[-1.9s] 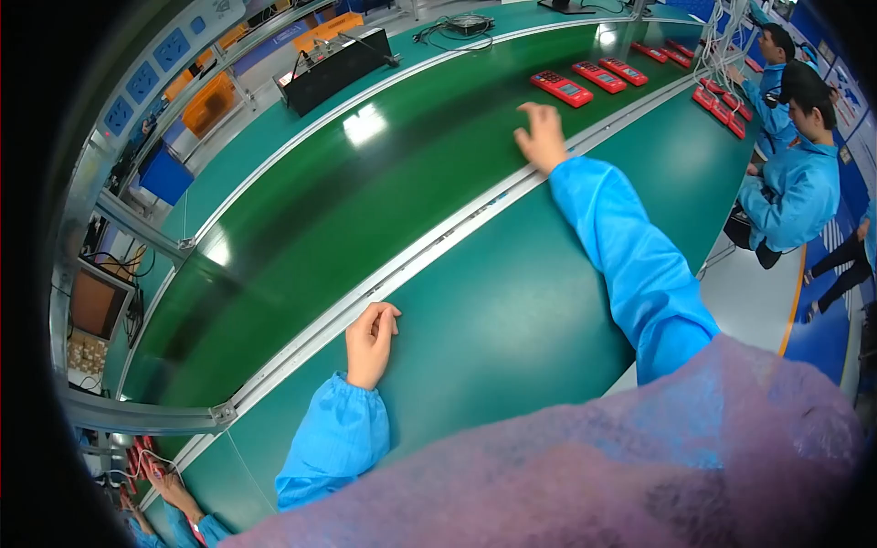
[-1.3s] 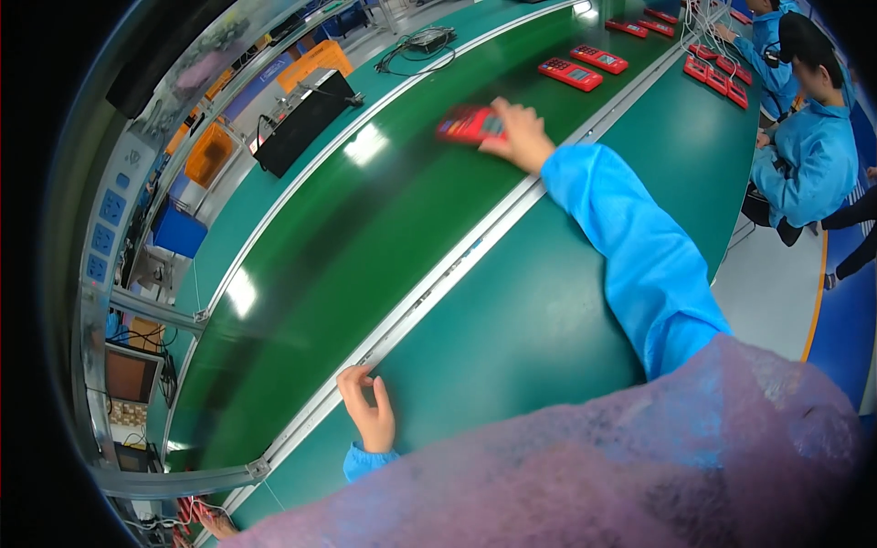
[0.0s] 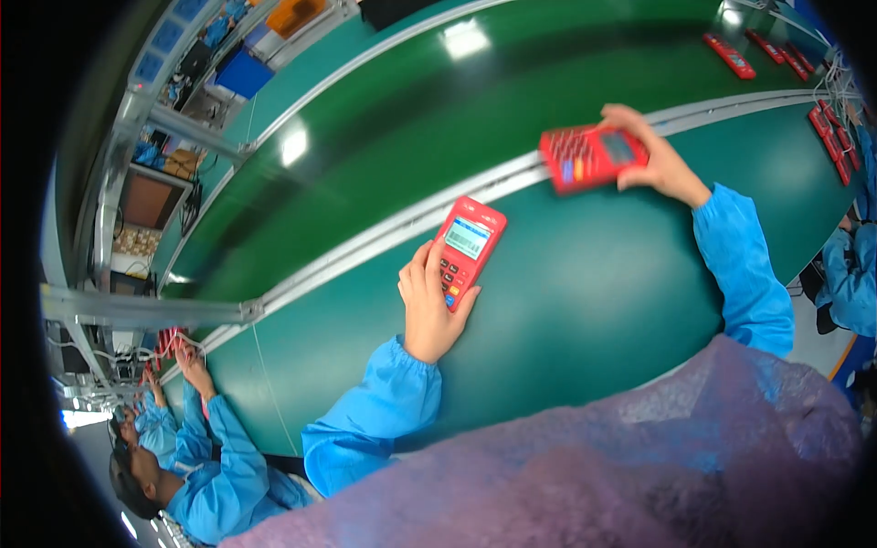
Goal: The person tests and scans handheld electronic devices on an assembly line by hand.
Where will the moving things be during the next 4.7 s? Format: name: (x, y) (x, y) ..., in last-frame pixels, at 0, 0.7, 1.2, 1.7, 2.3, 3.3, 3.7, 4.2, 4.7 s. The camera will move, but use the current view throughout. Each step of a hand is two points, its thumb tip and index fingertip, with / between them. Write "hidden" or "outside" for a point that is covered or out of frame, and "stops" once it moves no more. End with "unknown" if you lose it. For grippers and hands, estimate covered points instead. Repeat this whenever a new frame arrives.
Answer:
red handheld payment terminal: (463, 252) (452, 302) stops
red handheld payment terminal: (593, 156) (502, 308) (473, 309) (486, 295) (474, 303) (487, 291) stops
left hand: (473, 291)/(441, 240) (466, 347)/(434, 282) (467, 352)/(432, 290) (456, 355)/(471, 337) (455, 357)/(438, 319) (464, 346)/(469, 326) (467, 347)/(461, 309) (467, 348)/(463, 309) (450, 353)/(445, 332)
right hand: (614, 187)/(605, 114) (553, 344)/(546, 246) (536, 336)/(525, 249) (561, 333)/(540, 318) (532, 314)/(510, 295) (557, 320)/(532, 308) (553, 307)/(534, 289) (544, 304)/(527, 285) (534, 328)/(512, 314)

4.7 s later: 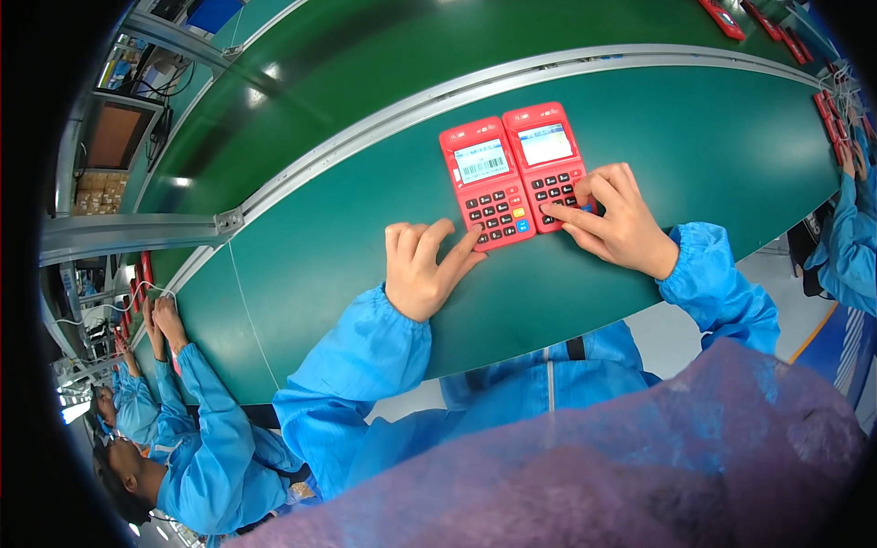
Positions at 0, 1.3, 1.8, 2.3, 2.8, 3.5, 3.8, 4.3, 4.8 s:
red handheld payment terminal: (486, 185) (479, 194) (383, 58) (363, 53) (348, 61) (340, 59) stops
red handheld payment terminal: (548, 166) (546, 184) (451, 37) (434, 22) stops
red handheld payment terminal: (722, 18) (722, 18) (722, 18) (722, 18) (722, 18) (722, 18) (696, 7) outside (579, 129)
left hand: (474, 258)/(475, 228) (493, 207)/(457, 141) (415, 58)/(369, 33) (432, 66)/(391, 27) (408, 69)/(377, 32) (453, 100)/(458, 64) (472, 195)/(486, 157) (495, 116)/(492, 106) (498, 113)/(556, 137)
right hand: (570, 229)/(553, 208) (560, 204)/(556, 141) (474, 40)/outside (473, 34)/outside (523, 77)/(506, 31) (584, 71)/(575, 30) (681, 15)/(705, 2) (628, 29)/outside (609, 141)/(570, 36)

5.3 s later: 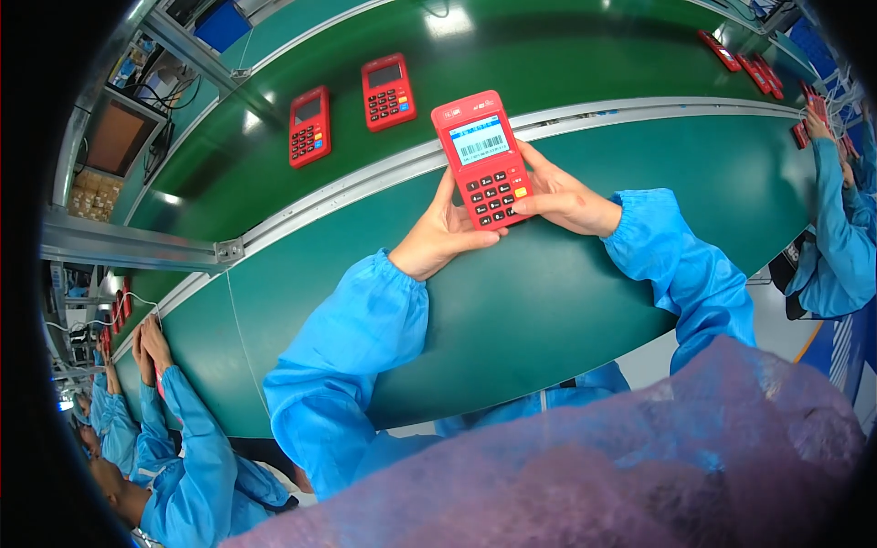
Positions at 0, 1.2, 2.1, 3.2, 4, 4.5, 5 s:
red handheld payment terminal: (484, 160) (488, 158) (493, 160) (488, 157) (397, 80) stops
left hand: (494, 239)/(467, 153) (503, 229)/(475, 151) (505, 230)/(482, 154) (500, 230)/(477, 152) (394, 100)/(381, 88) (470, 195)/(475, 174) (507, 224)/(520, 198)
right hand: (515, 196)/(494, 137) (499, 180)/(496, 136) (503, 180)/(497, 142) (510, 217)/(491, 131) (521, 131)/(505, 134) (519, 173)/(511, 165) (563, 208)/(559, 205)

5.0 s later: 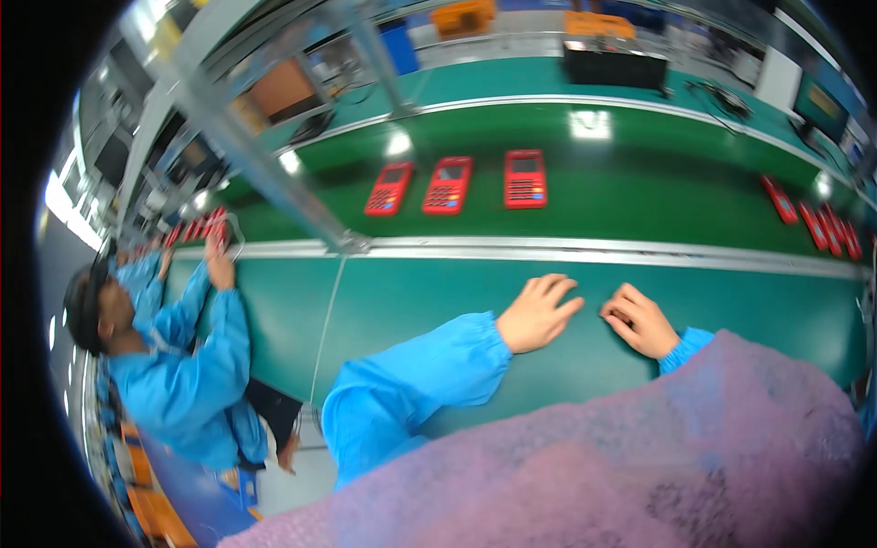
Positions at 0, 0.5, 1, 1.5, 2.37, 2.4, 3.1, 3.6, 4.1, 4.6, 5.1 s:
red handheld payment terminal: (778, 200) (778, 200) (778, 200) (778, 200) (778, 200) (778, 200) (774, 187) (766, 183) (695, 292) (697, 291) (683, 290)
red handheld payment terminal: (813, 226) (813, 226) (813, 226) (813, 226) (813, 226) (813, 226) (813, 226) (813, 226) (813, 226) (796, 206) (735, 301)
left hand: (561, 320)/(579, 302) (575, 316)/(593, 297) (579, 317)/(594, 299) (572, 311)/(592, 295) (590, 310)/(606, 295) (590, 310)/(606, 295) (591, 311)/(608, 297) (608, 314)/(627, 295) (622, 343)/(641, 283) (634, 333)/(657, 283) (635, 331)/(634, 277)

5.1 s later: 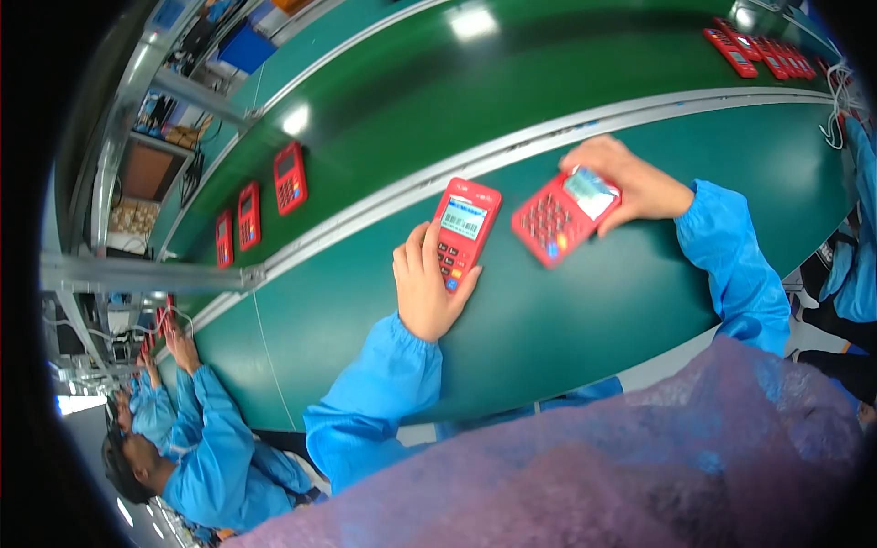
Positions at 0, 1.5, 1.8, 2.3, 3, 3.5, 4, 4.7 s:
red handheld payment terminal: (460, 234) (448, 272) (449, 266) (454, 257) (449, 257) stops
red handheld payment terminal: (565, 215) (508, 252) (513, 244) stops
left hand: (473, 271)/(434, 221) (476, 325)/(471, 298) (466, 324)/(484, 301) (473, 318)/(483, 291) (482, 322)/(477, 285) (478, 312)/(485, 287) (477, 310)/(477, 265) (462, 317)/(460, 294)
right hand: (600, 243)/(564, 167) (559, 282)/(553, 216) (575, 293)/(558, 276) (569, 290)/(549, 270) (573, 269)/(551, 254) (566, 280)/(544, 264) (557, 264)/(540, 245) (549, 291)/(523, 276)

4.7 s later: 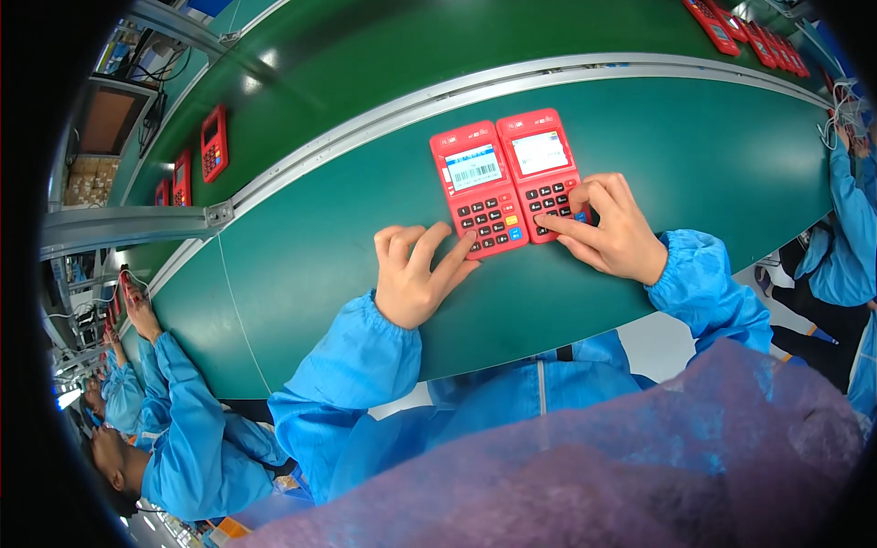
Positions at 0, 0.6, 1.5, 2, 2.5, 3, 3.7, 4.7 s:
red handheld payment terminal: (480, 189) (478, 184) (327, 93) (276, 93) (268, 96) stops
red handheld payment terminal: (544, 175) (542, 173) (445, 71) (383, 32) stops
red handheld payment terminal: (711, 26) (711, 26) (711, 26) (711, 26) (698, 15) (572, 148) (578, 150) (542, 206)
red handheld payment terminal: (726, 19) (726, 19) (726, 19) (726, 19) (726, 19) (726, 19) (706, 6) (614, 195)
left hand: (465, 263)/(469, 236) (479, 259)/(495, 240) (342, 100)/(303, 72) (291, 97)/(278, 81) (397, 125)/(408, 107) (502, 196)/(508, 131) (505, 203)/(519, 145) (507, 265)/(490, 183)
right hand: (567, 239)/(543, 221) (590, 242)/(570, 224) (449, 86)/(453, 28) (435, 38)/outside (671, 23)/(705, 16) (538, 190)/(511, 116) (682, 8)/(710, 2) (605, 265)/(617, 164)

